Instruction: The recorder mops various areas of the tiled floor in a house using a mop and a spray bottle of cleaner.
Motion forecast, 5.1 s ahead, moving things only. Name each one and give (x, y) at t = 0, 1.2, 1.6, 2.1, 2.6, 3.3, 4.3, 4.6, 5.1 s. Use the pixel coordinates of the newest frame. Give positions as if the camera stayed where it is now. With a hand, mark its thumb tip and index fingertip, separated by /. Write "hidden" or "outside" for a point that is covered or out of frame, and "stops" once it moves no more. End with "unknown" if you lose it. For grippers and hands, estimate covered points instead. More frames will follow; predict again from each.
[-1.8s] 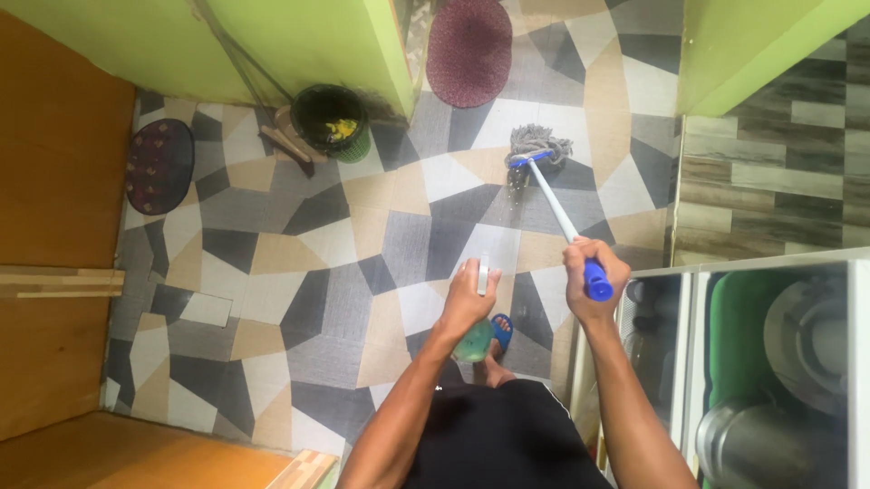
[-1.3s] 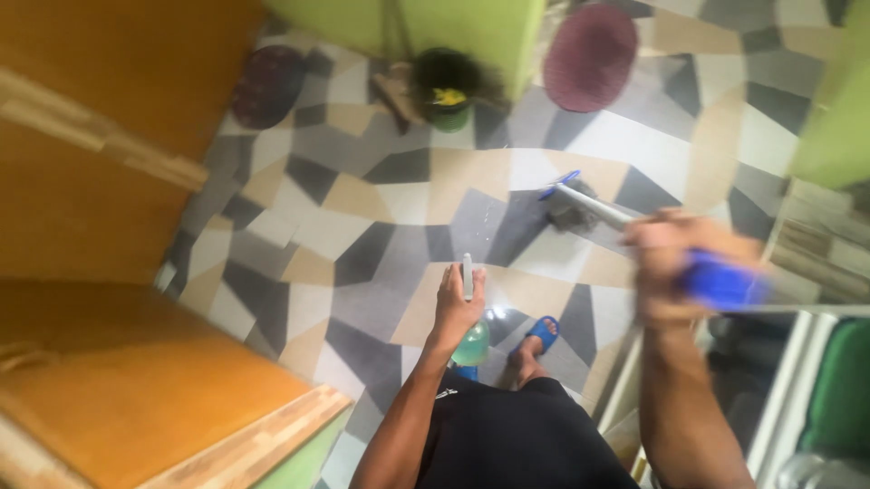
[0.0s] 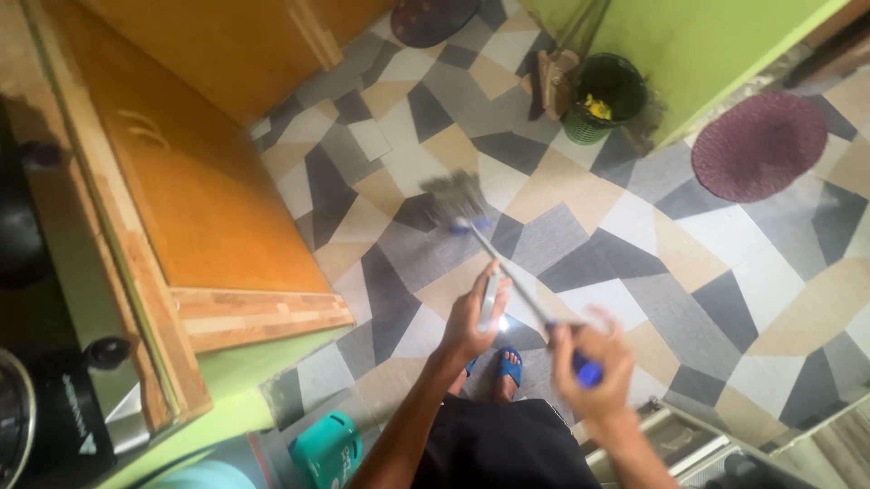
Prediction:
string mop with white and blue handle: (500, 259) (555, 301) (574, 318) (635, 245) (617, 324) (658, 294) (688, 257) (674, 318) (677, 331)
green spray bottle with white trigger: (481, 315) (505, 322) (545, 341) (537, 321) (538, 343) (532, 362) (521, 352) (538, 363) (550, 358)
left hand: (501, 292)/(495, 260) (548, 327)/(552, 298) (583, 350)/(591, 331) (567, 315)/(573, 293) (578, 338)/(586, 313) (572, 364)/(582, 333) (556, 353)/(564, 323) (579, 367)/(587, 337) (580, 360)/(594, 336)
right hand: (563, 328)/(553, 347) (596, 373)/(582, 389) (644, 413)/(619, 419) (634, 313)/(626, 318) (590, 402)/(581, 413) (636, 363)/(632, 380) (648, 306)/(645, 318) (643, 383)/(635, 395) (618, 384)/(610, 393)

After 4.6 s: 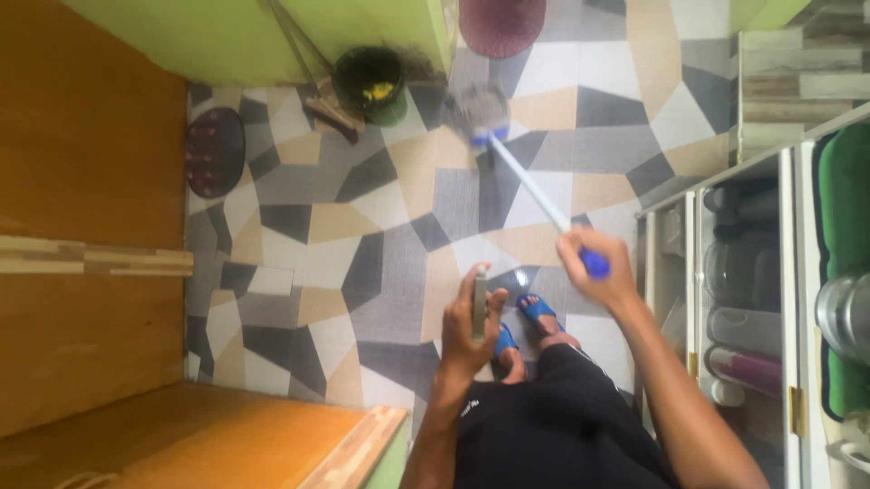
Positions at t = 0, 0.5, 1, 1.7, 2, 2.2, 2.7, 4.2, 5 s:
string mop with white and blue handle: (527, 183) (538, 189) (565, 133) (601, 153) (608, 70) (614, 62) (621, 122) (581, 117) (470, 179)
green spray bottle with white trigger: (477, 319) (476, 309) (497, 311) (522, 274) (519, 272) (534, 279) (540, 243) (526, 217) (392, 287)
left hand: (502, 290)/(488, 264) (495, 286)/(486, 260) (523, 292)/(513, 259) (546, 258)/(539, 227) (542, 257)/(530, 227) (558, 263)/(547, 235) (568, 220)/(554, 195) (551, 196)/(541, 172) (410, 269)/(408, 241)
right hand: (561, 244)/(567, 258) (547, 265)/(550, 276) (591, 196)/(593, 205) (580, 232)/(577, 238) (596, 130)/(598, 147) (598, 135)/(601, 136) (616, 198)/(622, 216) (601, 178)/(599, 187) (489, 232)/(494, 244)

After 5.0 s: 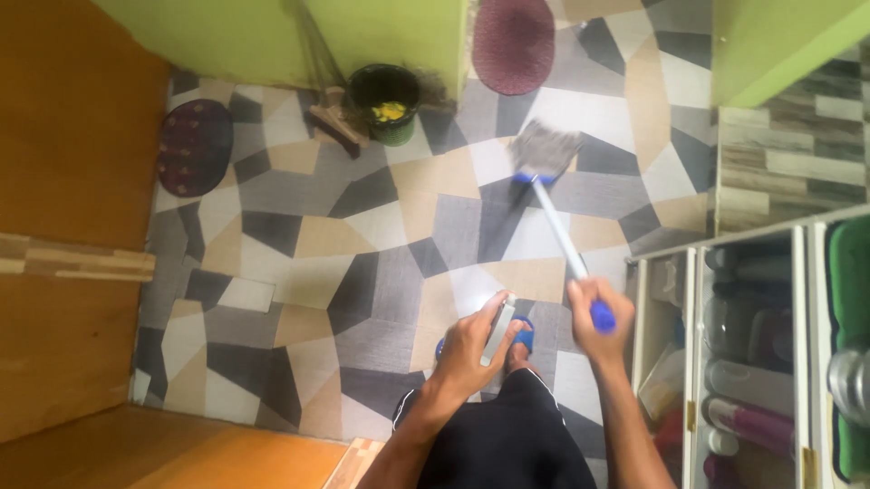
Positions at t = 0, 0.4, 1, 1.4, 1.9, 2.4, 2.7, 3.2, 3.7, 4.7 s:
string mop with white and blue handle: (559, 228) (573, 241) (580, 156) (576, 267) (535, 165) (514, 225) (500, 245) (481, 182) (555, 271) (615, 228)
green spray bottle with white trigger: (493, 341) (514, 327) (500, 339) (517, 319) (492, 334) (476, 334) (460, 332) (449, 347) (510, 336) (533, 325)
left hand: (518, 324)/(509, 292) (539, 315)/(536, 286) (525, 322)/(518, 294) (542, 304)/(534, 273) (514, 317)/(511, 286) (496, 316)/(489, 286) (479, 311)/(470, 280) (466, 328)/(453, 297) (533, 321)/(528, 289) (561, 316)/(560, 282)
right hand: (577, 284)/(581, 297) (586, 330)/(578, 330) (583, 209)/(585, 221) (642, 346)/(626, 358) (541, 224)/(540, 232) (541, 288)/(548, 300) (570, 308)/(567, 327) (522, 228)/(518, 232) (595, 356)/(584, 359) (606, 298)/(610, 310)

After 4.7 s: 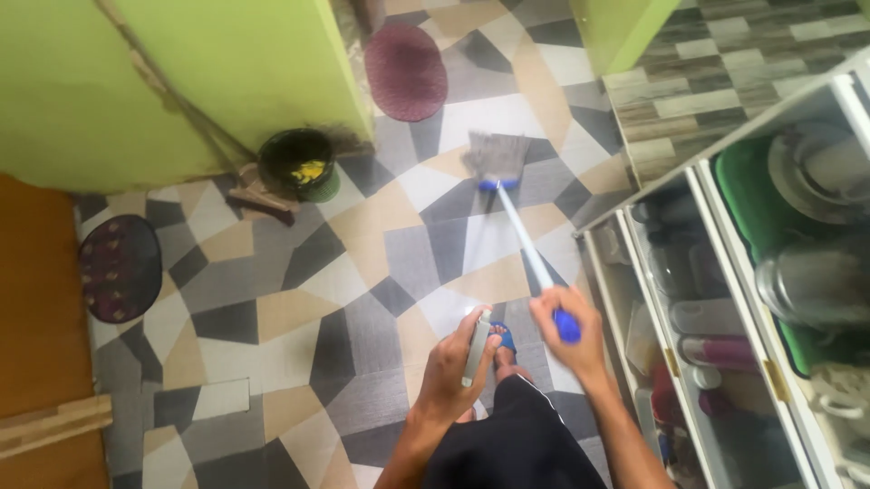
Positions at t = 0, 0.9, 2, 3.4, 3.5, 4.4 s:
string mop with white and blue handle: (523, 235) (570, 81) (531, 168) (524, 164) (535, 163) (562, 135)
green spray bottle with white trigger: (474, 355) (480, 211) (455, 194) (445, 189) (444, 189) (433, 196)
left hand: (496, 338)/(486, 305) (501, 197)/(490, 176) (480, 191)/(485, 167) (469, 189)/(476, 165) (467, 190)/(476, 166) (459, 196)/(466, 168)
right hand: (537, 302)/(545, 311) (570, 118)/(566, 131) (512, 235)/(509, 251) (487, 221)/(484, 247) (492, 218)/(494, 232) (534, 194)/(534, 200)

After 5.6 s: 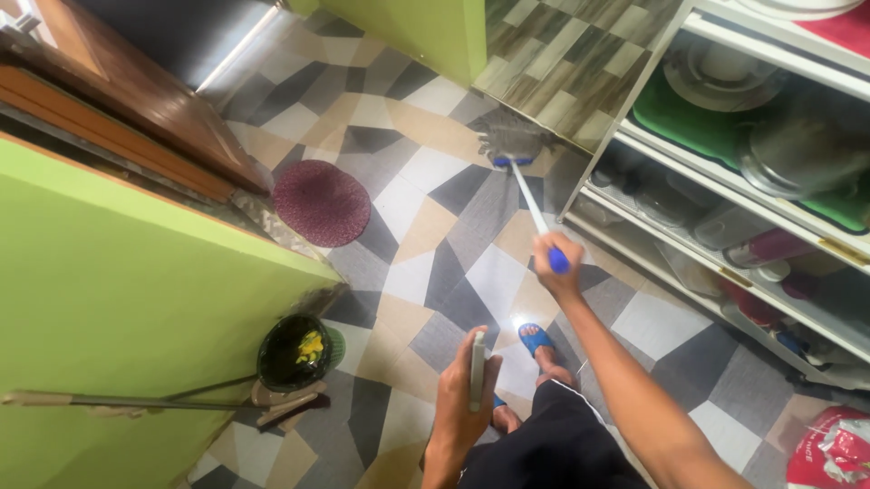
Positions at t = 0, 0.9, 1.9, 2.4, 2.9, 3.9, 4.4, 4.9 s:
string mop with white and blue handle: (529, 198) (549, 150) (499, 178) (472, 260) (513, 223) (440, 197) (455, 87) (446, 31)
green spray bottle with white trigger: (476, 378) (500, 283) (406, 326) (370, 349) (350, 365) (336, 275) (354, 139) (360, 95)
left hand: (496, 356)/(482, 327) (518, 267)/(502, 244) (428, 313)/(425, 281) (394, 339)/(390, 306) (373, 352)/(372, 322) (328, 228)/(324, 232) (334, 88)/(337, 103) (335, 49)/(332, 68)
right hand: (538, 241)/(544, 254) (579, 197)/(579, 213) (538, 214)/(532, 220) (441, 328)/(445, 342) (517, 276)/(515, 285) (421, 215)/(435, 233) (404, 73)/(423, 88) (392, 16)/(406, 31)

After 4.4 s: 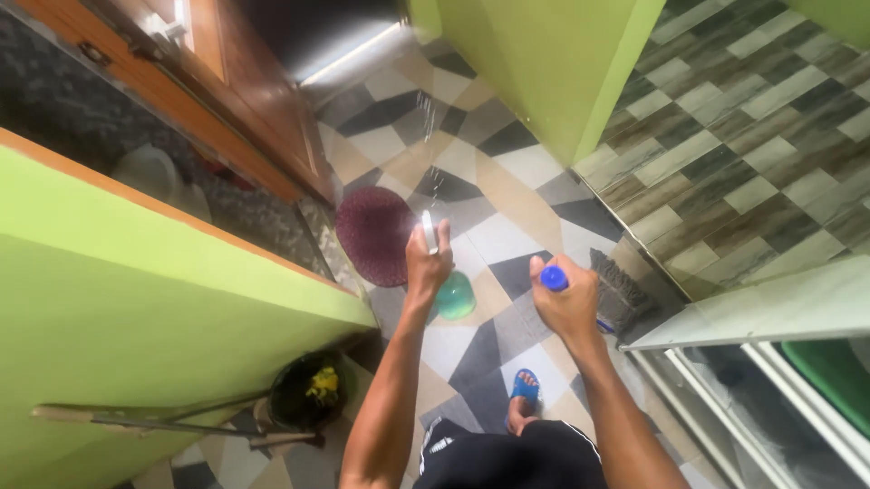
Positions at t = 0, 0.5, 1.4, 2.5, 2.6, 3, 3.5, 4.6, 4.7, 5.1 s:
string mop with white and blue handle: (587, 302) (594, 222) (532, 103) (632, 35) (634, 36) (559, 18) outside (654, 4) (637, 5) outside
green spray bottle with white trigger: (447, 280) (467, 223) (439, 150) (611, 88) (615, 88) (559, 66) (488, 14) (627, 61) (612, 62) (535, 38)
left hand: (444, 223)/(441, 233) (458, 169)/(447, 183) (438, 117)/(423, 115) (629, 85)/(614, 58) (631, 86)/(614, 57) (577, 65)/(566, 36) (502, 17)/outside (647, 59)/(633, 36) (629, 64)/(621, 37) (551, 32)/(540, 16)
right hand: (532, 260)/(548, 283) (537, 181)/(546, 200) (534, 14)/(544, 27) outside outside outside/(641, 4) outside outside outside outside

